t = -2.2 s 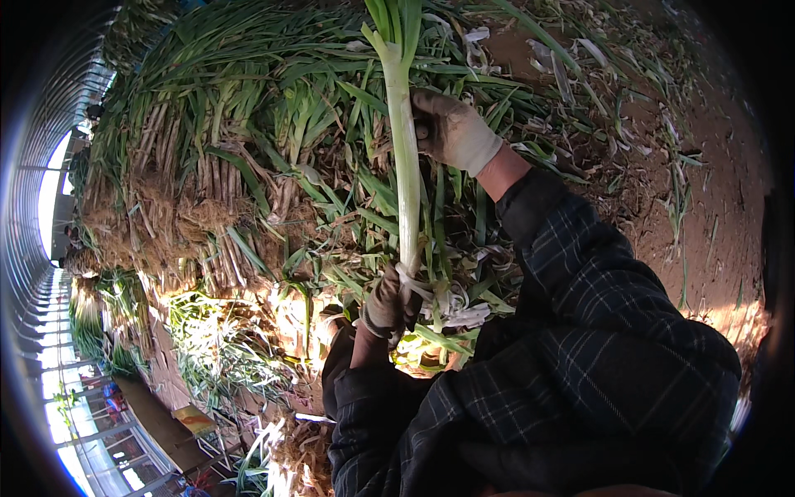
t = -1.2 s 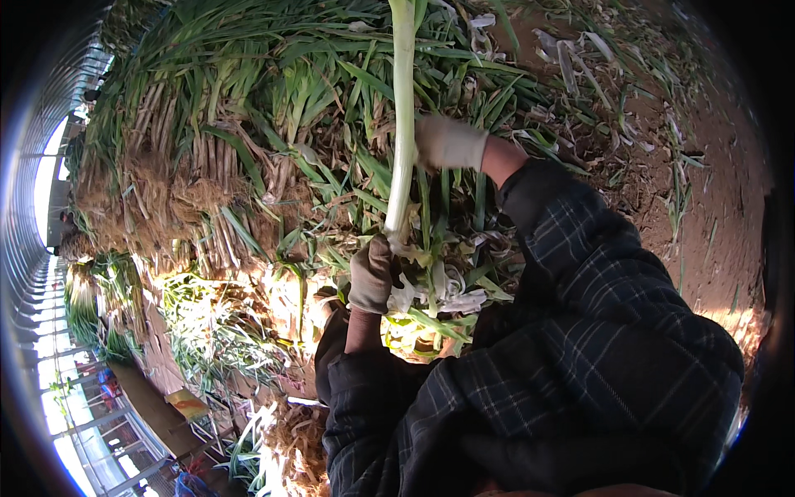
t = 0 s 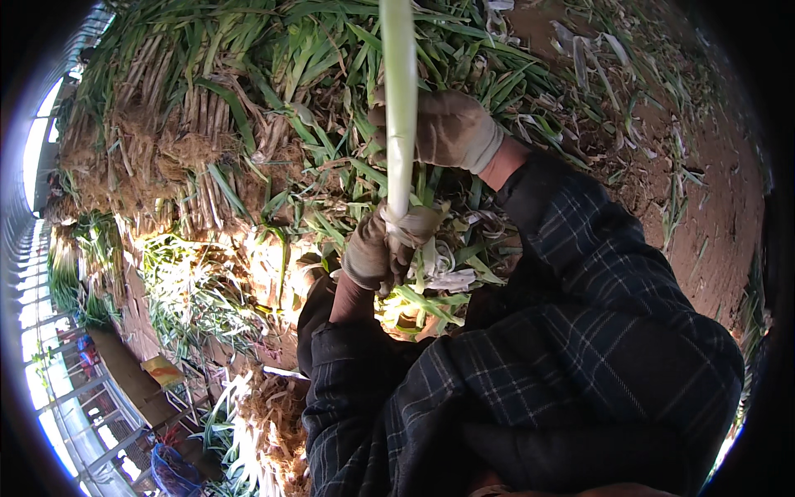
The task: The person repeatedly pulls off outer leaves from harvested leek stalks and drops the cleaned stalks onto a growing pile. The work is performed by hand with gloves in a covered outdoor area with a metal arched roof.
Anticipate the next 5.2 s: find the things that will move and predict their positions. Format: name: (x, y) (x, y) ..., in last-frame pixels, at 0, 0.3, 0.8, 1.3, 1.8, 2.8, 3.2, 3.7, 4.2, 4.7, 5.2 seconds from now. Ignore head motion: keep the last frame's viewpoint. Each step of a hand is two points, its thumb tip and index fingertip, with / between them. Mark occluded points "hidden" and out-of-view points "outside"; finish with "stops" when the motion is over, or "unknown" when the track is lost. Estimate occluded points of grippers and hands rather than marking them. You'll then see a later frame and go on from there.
leek with long slender white stalk: (400, 93) (379, 99) (379, 99) (351, 85) (381, 91) (465, 125) (496, 101) (460, 129) (450, 158) (467, 183) (508, 210)
left hand: (392, 217)/(405, 209) (391, 216)/(398, 215) (399, 225)/(393, 216) (330, 190)/(352, 196) (341, 189)/(344, 195) (403, 240)/(414, 208) (298, 293)/(323, 294) (437, 204)/(383, 194) (369, 211)/(363, 213) (399, 232)/(391, 235) (393, 324)/(400, 306)
right hand: (431, 95)/(375, 92) (393, 139)/(373, 122) (392, 131)/(368, 118) (416, 195)/(410, 185) (390, 134)/(386, 141) (486, 36)/(484, 41) (556, 46)/(553, 50) (493, 51)/(486, 54) (477, 50)/(480, 56) (501, 76)/(490, 71) (572, 94)/(568, 102)

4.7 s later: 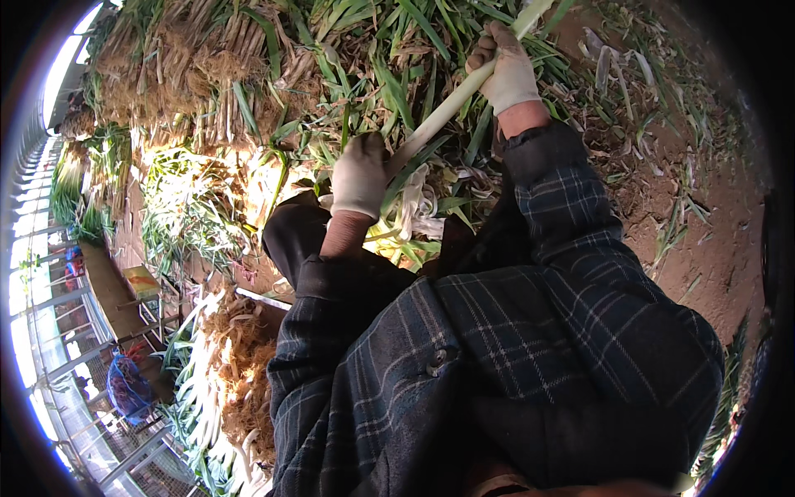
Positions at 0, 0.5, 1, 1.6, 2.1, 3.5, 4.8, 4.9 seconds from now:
leek with long slender white stalk: (450, 107) (479, 125) (398, 153) (175, 472) hidden hidden hidden hidden
left hand: (382, 135)/(376, 143) (356, 215)/(366, 198) (316, 244)/(299, 209) (197, 433)/(205, 432) (222, 156)/(222, 154) (314, 115)/(316, 113) (396, 161)/(382, 152) (393, 156)/(381, 150)
right hand: (494, 28)/(487, 24) (555, 49)/(551, 55) (509, 62)/(503, 67) (301, 162)/(295, 152) (435, 144)/(433, 147) (461, 157)/(459, 163) (390, 46)/(390, 53) (390, 35)/(388, 42)

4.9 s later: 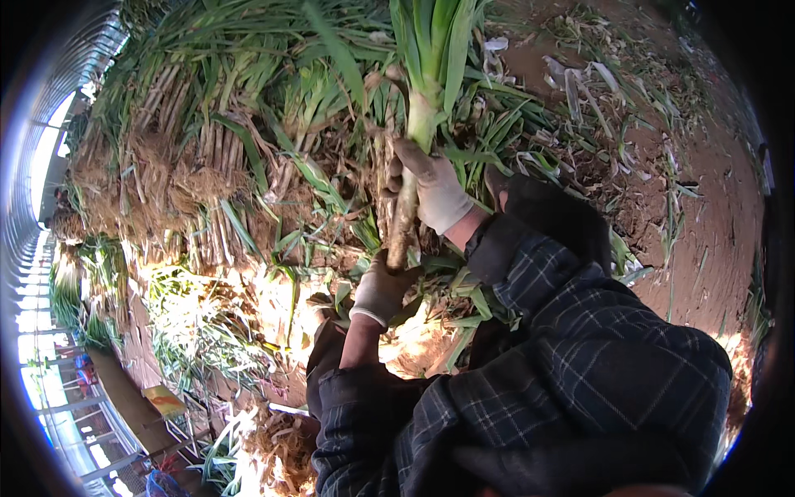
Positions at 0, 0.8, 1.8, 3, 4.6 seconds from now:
leek with thick stalk and broad green leaves: (416, 152) (414, 136) (403, 132) (449, 133) (402, 120)
left hand: (419, 273)/(402, 267) (403, 251)/(402, 250) (417, 259)/(419, 262) (422, 249)/(410, 254) (371, 227)/(349, 234)
right hand: (397, 151)/(392, 155) (437, 109)/(431, 84) (428, 114)/(414, 111) (482, 64)/(467, 67) (417, 140)/(420, 139)

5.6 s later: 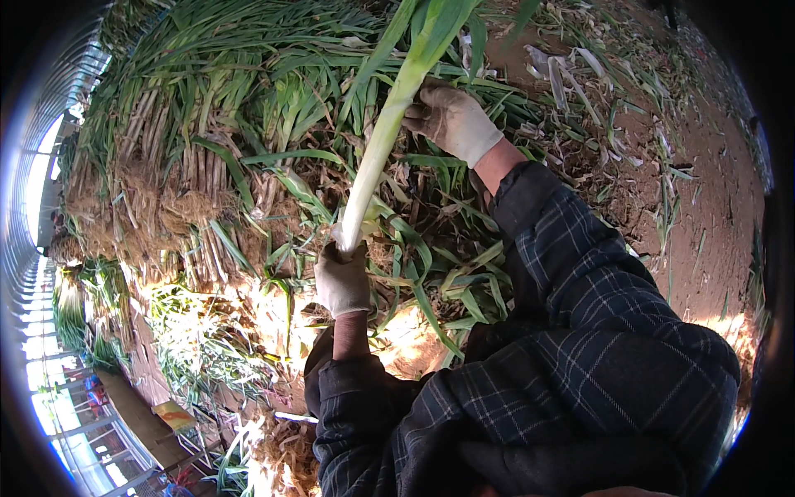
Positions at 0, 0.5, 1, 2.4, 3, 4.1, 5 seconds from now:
leek with thick stalk and broad green leaves: (383, 137) (382, 135) (393, 131) (429, 166) (450, 176) (406, 222) (285, 349)
left hand: (359, 246)/(344, 247) (364, 248)/(346, 245) (375, 249)/(362, 245) (419, 260)/(403, 250) (388, 278)/(421, 270) (366, 340)/(351, 329) (329, 407)/(314, 409)
right hand: (428, 84)/(410, 84) (407, 134)/(406, 129) (416, 113)/(401, 119) (429, 92)/(422, 98) (466, 85)/(461, 90) (438, 108)/(436, 115) (279, 306)/(255, 274)

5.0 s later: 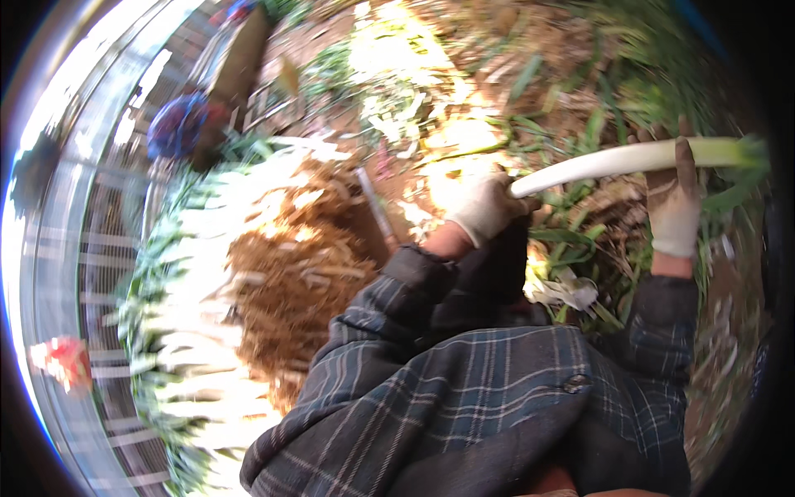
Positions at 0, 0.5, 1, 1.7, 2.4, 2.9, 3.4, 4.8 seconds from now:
leek with thick stalk and broad green leaves: (621, 159) (139, 239) hidden hidden hidden hidden hidden hidden
leek with thick stalk and fanned green leaves: hidden hidden hidden (626, 192) (669, 206) (669, 229) (676, 231) (669, 189)
left hand: (535, 208)/(511, 193) (211, 222)/(226, 224) (520, 121)/(521, 122) (594, 221)/(588, 206) (620, 242)/(609, 228) (609, 264)/(610, 260) (620, 243)/(608, 231) (617, 207)/(620, 205)
right hand: (678, 159)/(667, 135) (601, 191)/(594, 184) (602, 273)/(599, 269) (590, 197)/(591, 204) (643, 210)/(634, 213) (705, 221)/(693, 222) (716, 231)/(712, 229) (607, 254)/(604, 251)

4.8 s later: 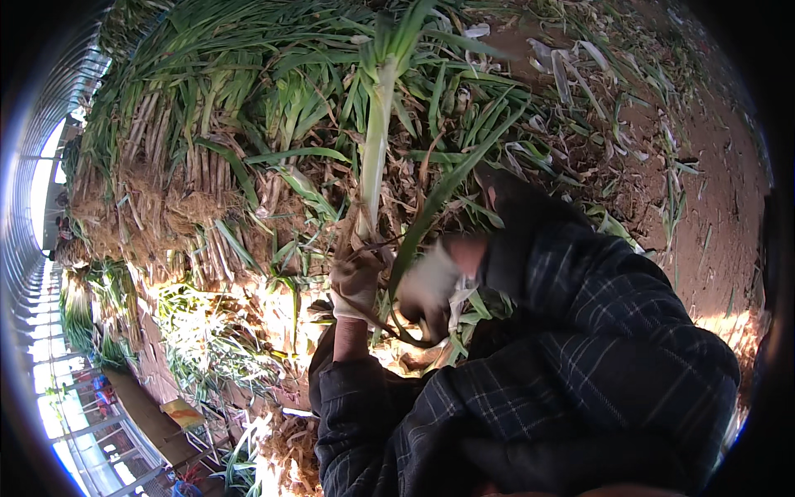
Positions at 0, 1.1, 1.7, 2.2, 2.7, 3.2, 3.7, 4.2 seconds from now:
leek with thick stalk and fanned green leaves: (374, 155) (425, 137) (392, 135) (430, 144) (378, 129) (403, 147) (419, 130) (418, 121)
left hand: (372, 254)/(372, 245) (408, 283)/(406, 281) (386, 264)/(389, 270) (379, 263)/(383, 255) (361, 252)/(354, 252) (350, 243)/(345, 249) (375, 254)/(364, 257) (358, 250)/(351, 252)
right hand: (416, 300)/(413, 296) (456, 63)/(442, 52) (424, 122)/(404, 103) (413, 329)/(395, 323) (440, 262)/(439, 255) (459, 60)/(427, 76) (463, 55)/(443, 60) (464, 74)/(455, 63)

